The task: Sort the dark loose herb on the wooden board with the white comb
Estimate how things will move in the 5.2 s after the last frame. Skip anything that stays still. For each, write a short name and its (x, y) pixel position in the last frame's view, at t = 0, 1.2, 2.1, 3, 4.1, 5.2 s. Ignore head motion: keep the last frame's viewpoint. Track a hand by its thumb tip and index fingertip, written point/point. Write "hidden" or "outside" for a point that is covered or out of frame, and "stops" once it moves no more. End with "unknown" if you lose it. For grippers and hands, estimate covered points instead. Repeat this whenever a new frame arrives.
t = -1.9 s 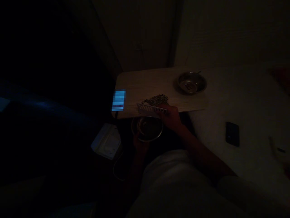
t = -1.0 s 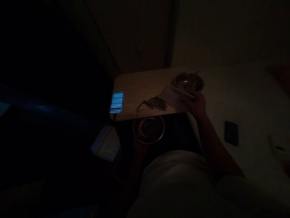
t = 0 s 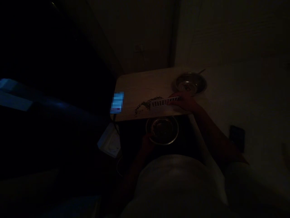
white plastic comb: (164, 104) (186, 96) (192, 107) (184, 99) (193, 106) (191, 110)
round steel bowl: (162, 129) (162, 129) (170, 126) stops
left hand: (151, 134)/(151, 130) (151, 132)/(153, 128) (161, 133)/(163, 129) (164, 134)/(165, 130) stops
right hand: (168, 104)/(168, 102) (187, 96)/(189, 92) (197, 109)/(196, 107) (188, 99)/(187, 97) (199, 106)/(198, 105) (196, 110)/(193, 108)

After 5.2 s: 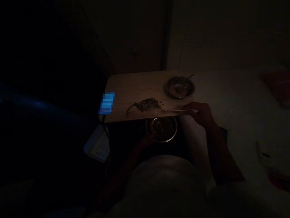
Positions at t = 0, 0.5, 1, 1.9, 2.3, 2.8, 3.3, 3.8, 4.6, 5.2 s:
white plastic comb: (180, 111) (179, 112) (183, 114) (181, 106) (181, 108) (179, 108) (178, 108) (177, 109) (175, 114) (181, 104)
right hand: (185, 111)/(182, 110) (184, 111)/(182, 110) (189, 113)/(186, 112) (186, 107)/(186, 105) (185, 110)/(185, 107) (183, 109)/(183, 107) (183, 110)/(182, 108) (182, 111)/(182, 109) (178, 114)/(177, 113) (185, 105)/(185, 102)

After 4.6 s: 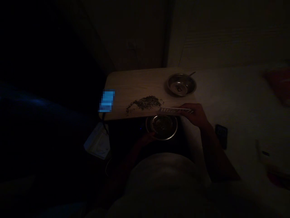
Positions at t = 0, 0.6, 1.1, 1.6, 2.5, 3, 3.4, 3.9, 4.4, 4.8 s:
white plastic comb: (176, 111) (182, 102) (175, 100) (168, 101) (176, 100) (183, 108) (183, 106) (179, 105) (180, 107) (182, 108)
right hand: (179, 112)/(178, 111) (186, 103)/(186, 100) (177, 100)/(177, 97) (170, 102)/(170, 99) (180, 102)/(180, 98) (188, 110)/(188, 107) (187, 108)/(187, 105) (183, 107)/(183, 104) (183, 110)/(183, 107) (185, 110)/(186, 108)

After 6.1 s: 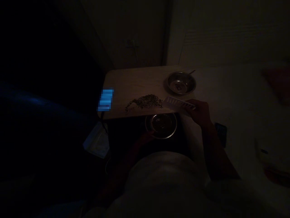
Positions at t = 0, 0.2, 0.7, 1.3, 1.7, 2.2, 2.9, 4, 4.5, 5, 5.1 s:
white plastic comb: (179, 105) (180, 107) (181, 108) (180, 110) (180, 108) (179, 107) (177, 108) (177, 108) (180, 102) (185, 98) (184, 98)
right hand: (183, 107)/(183, 105) (184, 108)/(183, 106) (185, 110)/(185, 108) (184, 112)/(183, 110) (184, 110)/(184, 108) (183, 109)/(183, 107) (181, 110)/(181, 108) (180, 109)/(180, 107) (184, 103)/(184, 102) (190, 101)/(190, 100) (190, 101)/(189, 100)

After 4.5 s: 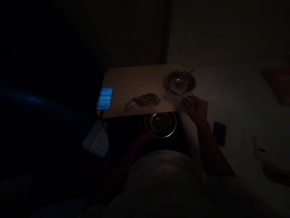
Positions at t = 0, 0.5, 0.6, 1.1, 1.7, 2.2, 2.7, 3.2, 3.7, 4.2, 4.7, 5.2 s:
white plastic comb: (179, 101) (185, 97) (184, 97) (178, 100) (176, 103) (178, 104) (177, 104) (178, 105) (179, 104) (183, 103) (181, 103) (180, 102)
right hand: (184, 102)/(183, 100) (190, 99)/(189, 99) (189, 99)/(189, 99) (182, 102)/(182, 100) (180, 105)/(180, 103) (182, 105)/(182, 104) (181, 105)/(181, 104) (181, 106)/(182, 105) (182, 105)/(183, 103) (187, 103)/(189, 102) (185, 103)/(186, 102) (184, 103)/(185, 102)

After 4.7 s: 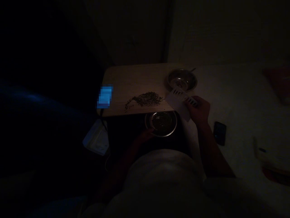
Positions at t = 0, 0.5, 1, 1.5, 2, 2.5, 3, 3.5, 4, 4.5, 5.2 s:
white plastic comb: (182, 102) (181, 101) (186, 97) (181, 95) (177, 100) (177, 105) (182, 104) (181, 107) (181, 105) (177, 105) (178, 111)
right hand: (186, 102)/(187, 101) (185, 102)/(186, 102) (190, 99)/(191, 98) (185, 98)/(184, 95) (181, 101)/(180, 98) (182, 105)/(179, 103) (186, 105)/(184, 103) (185, 110)/(183, 108) (185, 107)/(185, 106) (181, 107)/(181, 105) (181, 111)/(180, 110)

